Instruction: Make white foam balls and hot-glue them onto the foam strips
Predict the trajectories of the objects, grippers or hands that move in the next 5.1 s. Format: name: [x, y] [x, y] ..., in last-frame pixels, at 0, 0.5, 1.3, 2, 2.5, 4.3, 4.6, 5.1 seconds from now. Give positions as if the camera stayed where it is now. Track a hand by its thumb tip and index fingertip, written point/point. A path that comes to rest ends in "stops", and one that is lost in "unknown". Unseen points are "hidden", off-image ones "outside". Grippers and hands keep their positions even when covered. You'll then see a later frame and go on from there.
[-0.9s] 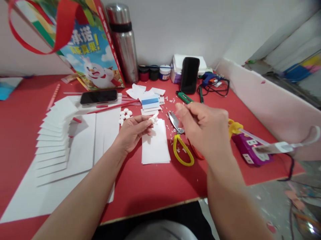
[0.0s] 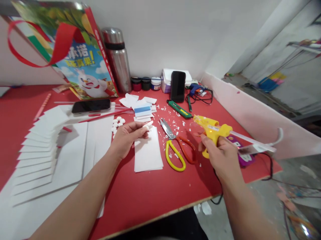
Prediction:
small white foam ball: [147, 125] [142, 123] [140, 123] [140, 121] [141, 123] [147, 127] [150, 129] [150, 130]
yellow hot glue gun: [213, 131] [172, 124] [167, 127] [168, 127] [171, 125] hidden [208, 131] [208, 131]
left hand: [148, 128]/[147, 127] [145, 123]/[143, 124] [144, 123]/[142, 123] [142, 122]/[141, 123] [141, 124]/[141, 125] [149, 129]/[148, 127] [152, 131]/[151, 129] [153, 131]/[151, 129]
right hand: [201, 135]/[203, 145] [164, 127]/[162, 135] [160, 133]/[164, 145] [160, 133]/[167, 147] [163, 131]/[170, 145] unknown

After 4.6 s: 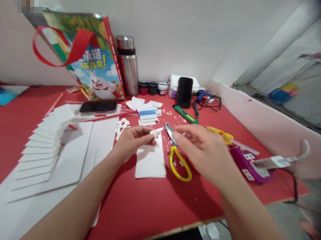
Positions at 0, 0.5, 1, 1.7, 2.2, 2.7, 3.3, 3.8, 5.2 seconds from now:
right hand: [178, 136]/[177, 139] [161, 129]/[164, 134] [163, 133]/[161, 135] [160, 134]/[159, 137] [159, 135]/[158, 137] [159, 136]/[158, 138] [162, 137]/[156, 138] [157, 136]/[157, 139] [164, 128]/[157, 129]

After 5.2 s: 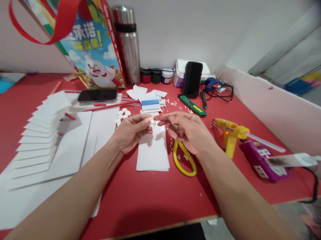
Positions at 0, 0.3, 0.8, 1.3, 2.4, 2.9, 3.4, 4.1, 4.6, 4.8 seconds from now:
small white foam ball: [152, 122] [152, 122] [153, 123] [155, 123] [159, 128] stops
left hand: [155, 120]/[153, 120] [154, 120]/[151, 119] [155, 121]/[152, 120] [157, 122]/[153, 121] [161, 130]/[160, 120] [162, 129]/[158, 123] [160, 130]/[158, 120] stops
right hand: [168, 119]/[160, 120] [166, 122]/[158, 121] [164, 124]/[157, 124] [165, 123]/[159, 123] [163, 125]/[164, 128] [165, 123]/[166, 126] [169, 115]/[175, 122] [181, 136]/[184, 130] [248, 147]/[247, 171] [219, 148]/[232, 146]

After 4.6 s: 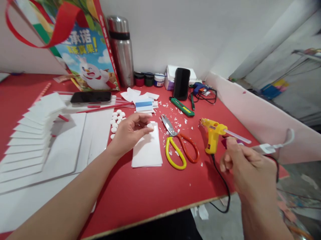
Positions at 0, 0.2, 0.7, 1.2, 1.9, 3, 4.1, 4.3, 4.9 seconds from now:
yellow hot glue gun: [214, 130] [214, 130] [214, 129] [188, 138] [183, 139] [187, 140] [212, 133] stops
right hand: [225, 140]/[226, 160] [205, 143]/[215, 141] [202, 135]/[203, 135] [178, 146]/[178, 154] [175, 147]/[172, 156] [178, 145]/[184, 162] [206, 140]/[215, 146] unknown

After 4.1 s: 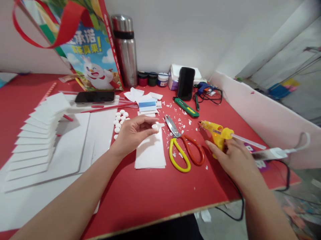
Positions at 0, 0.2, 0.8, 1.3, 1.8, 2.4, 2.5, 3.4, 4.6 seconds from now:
left hand: [160, 131]/[159, 122] [160, 131]/[159, 122] [160, 130]/[157, 120] [162, 131]/[159, 121] [161, 131]/[160, 124] [162, 134]/[158, 127] [162, 134]/[158, 127] [161, 134]/[155, 115] [156, 127]/[152, 111]

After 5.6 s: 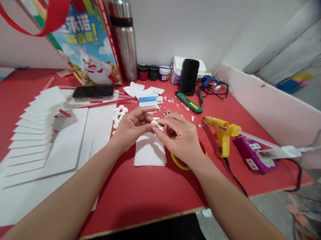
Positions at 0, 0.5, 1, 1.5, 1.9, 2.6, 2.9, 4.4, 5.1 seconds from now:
small white foam ball: [154, 124] [153, 125] [147, 125] [153, 134] [157, 138] [159, 124] stops
left hand: [159, 126]/[158, 110] [158, 126]/[159, 110] [148, 128]/[160, 116] [153, 135]/[167, 126] [157, 138]/[169, 127] [158, 124]/[162, 119] [158, 124]/[159, 112] [158, 124]/[160, 122] [161, 125]/[159, 118]
right hand: [156, 128]/[155, 125] [158, 130]/[151, 125] [169, 115]/[169, 122] [162, 120]/[164, 125] [168, 114]/[175, 128] [165, 117]/[165, 123] [161, 121]/[162, 123] [158, 125]/[161, 123] [170, 119]/[170, 121]

